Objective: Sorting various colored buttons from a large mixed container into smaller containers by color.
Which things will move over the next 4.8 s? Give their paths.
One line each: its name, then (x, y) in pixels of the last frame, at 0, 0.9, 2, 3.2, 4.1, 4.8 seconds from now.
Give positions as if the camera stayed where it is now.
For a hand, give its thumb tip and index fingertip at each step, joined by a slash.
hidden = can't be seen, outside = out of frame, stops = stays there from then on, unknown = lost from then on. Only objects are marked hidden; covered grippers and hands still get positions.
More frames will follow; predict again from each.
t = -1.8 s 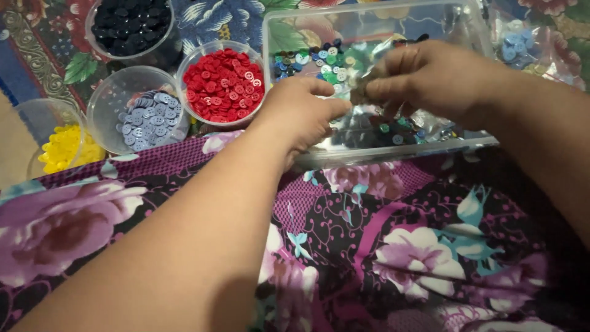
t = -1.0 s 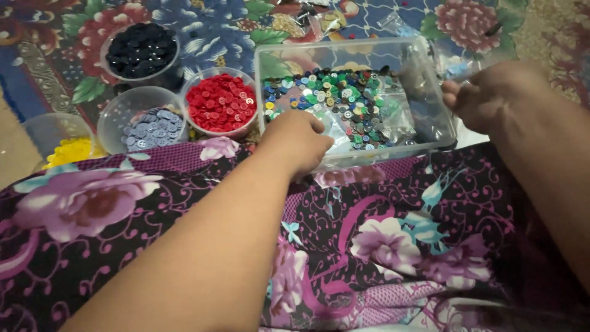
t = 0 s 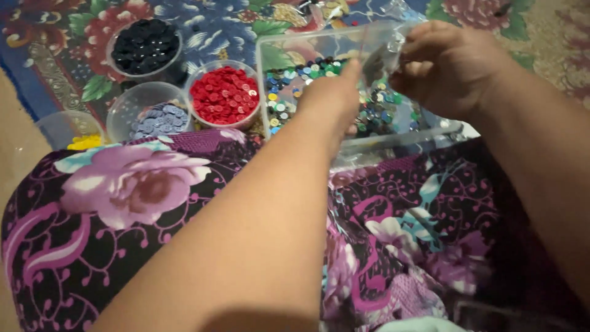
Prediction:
small zip bag of olive-brown buttons: (380, 61) (365, 119) (425, 64) (432, 67) stops
left hand: (348, 64)/(351, 101) (340, 84)/(345, 96) (339, 109)/(342, 104) (333, 89)/(333, 104) (326, 90)/(331, 105) (336, 85)/(334, 102)
right hand: (413, 49)/(418, 34) (374, 93)/(375, 87) (433, 61)/(432, 46) (343, 102)/(337, 107) (337, 111)/(335, 112) (344, 104)/(341, 110)

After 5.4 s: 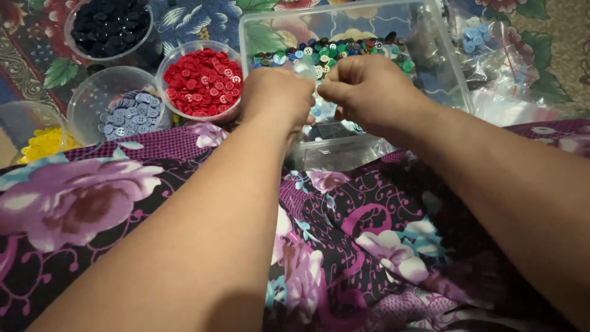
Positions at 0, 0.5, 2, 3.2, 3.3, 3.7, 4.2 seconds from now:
small clear zip bag for green buttons: (314, 90) (314, 92) (322, 94) (327, 88) (327, 88) (322, 86) (324, 94)
left hand: (303, 92)/(307, 93) (319, 73)/(311, 84) (330, 105)/(295, 88) (315, 94)/(315, 96) (325, 93)/(315, 93) (304, 90)/(308, 94) (305, 94)/(306, 96)
right hand: (323, 92)/(325, 100) (316, 88)/(314, 83) (323, 98)/(337, 97) (333, 86)/(333, 105) (322, 78)/(332, 103) (322, 78)/(322, 98) (334, 99)/(344, 99)

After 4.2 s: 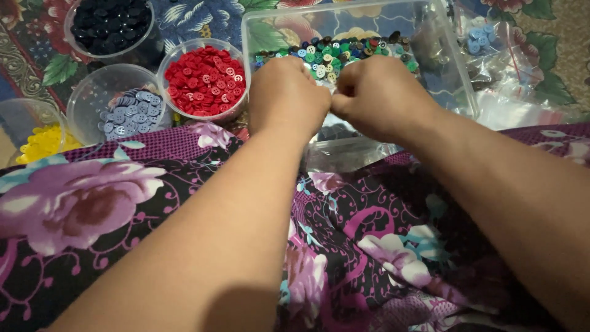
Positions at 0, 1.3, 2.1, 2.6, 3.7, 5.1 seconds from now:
small clear zip bag for green buttons: (328, 94) (339, 101) (335, 83) (332, 78) (331, 75) (327, 70)
green button: hidden hidden (378, 50) (339, 54) hidden hidden
green button: hidden hidden hidden hidden (345, 44) (331, 51)
left hand: (308, 94)/(310, 96) (346, 108)/(331, 89) (346, 97)/(326, 63) (341, 93)/(325, 57) (340, 93)/(320, 59) (338, 86)/(320, 54)
right hand: (338, 99)/(348, 100) (426, 79)/(409, 70) (386, 54)/(385, 52) (351, 57)/(341, 51) (360, 39)/(360, 43) (342, 54)/(342, 53)

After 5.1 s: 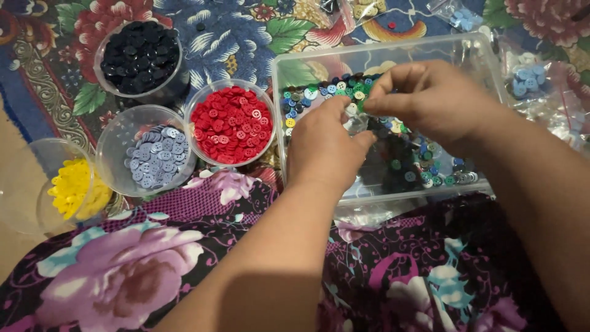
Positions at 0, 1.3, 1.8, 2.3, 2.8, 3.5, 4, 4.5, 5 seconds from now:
small clear zip bag for green buttons: (355, 122) (359, 136) (357, 132) (356, 132) (351, 111) (351, 119) (353, 122) (354, 123) (348, 121)
green button: hidden hidden hidden (385, 100) (369, 65) hidden hidden hidden hidden
green button: hidden hidden hidden hidden hidden hidden hidden (392, 104) (345, 122)
left hand: (367, 139)/(348, 105) (363, 150)/(341, 122) (363, 148)/(342, 118) (365, 147)/(343, 117) (364, 123)/(339, 84) (360, 131)/(338, 98) (362, 135)/(339, 102) (360, 137)/(341, 105) (352, 139)/(343, 106)
right hand: (372, 109)/(372, 109) (402, 105)/(392, 93) (390, 97)/(394, 100) (392, 106)/(392, 96) (382, 63)/(381, 66) (427, 78)/(422, 71) (396, 106)/(394, 99) (402, 103)/(403, 102) (359, 115)/(357, 117)

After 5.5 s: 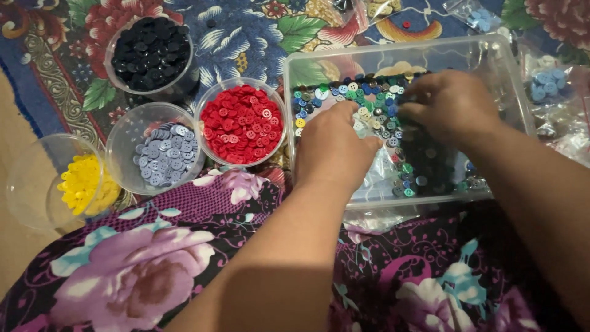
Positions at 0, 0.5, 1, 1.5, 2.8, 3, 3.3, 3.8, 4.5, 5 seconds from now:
small clear zip bag for green buttons: (364, 129) (361, 130) (362, 132) (361, 131) (401, 179) (404, 183) (400, 181) (367, 185) (379, 170) (370, 179)
green button: hidden hidden (373, 104) (361, 117) hidden hidden hidden hidden hidden hidden
left hand: (372, 144)/(353, 110) (369, 146)/(349, 113) (368, 145)/(348, 115) (363, 142)/(352, 117) (380, 186)/(374, 181) (375, 185)/(381, 185) (367, 181)/(374, 189) (348, 188)/(351, 191) (355, 171)/(362, 172) (347, 176)/(354, 182)
right hand: (406, 114)/(409, 96) (384, 116)/(380, 106) (383, 114)/(378, 102) (372, 111)/(368, 114) (401, 189)/(388, 177) (397, 183)/(394, 171) (402, 186)/(404, 178) (436, 209)/(411, 191) (402, 187)/(396, 179) (384, 170)/(380, 172)

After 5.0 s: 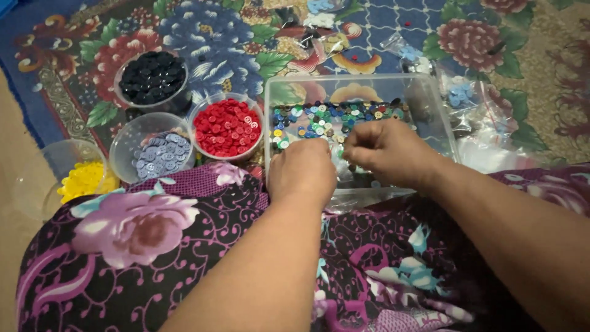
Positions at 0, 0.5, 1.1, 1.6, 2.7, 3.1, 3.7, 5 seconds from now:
small clear zip bag for green buttons: (337, 161) (336, 159) (340, 157) (341, 154) (337, 150) (332, 139) stops
green button: hidden hidden hidden hidden (369, 126) (339, 125) (335, 133) hidden
left hand: (317, 158)/(326, 167) (323, 161)/(328, 158) (333, 162)/(333, 151) (325, 161)/(334, 161) (323, 148)/(327, 151) (322, 141)/(327, 140) (326, 146)/(328, 133) (325, 159)/(325, 134)
right hand: (350, 155)/(347, 158) (351, 151)/(350, 158) (347, 156)/(350, 159) (376, 138)/(381, 146) (377, 127)/(371, 121) (349, 126)/(342, 121) (345, 133)/(344, 128) (344, 148)/(325, 128)

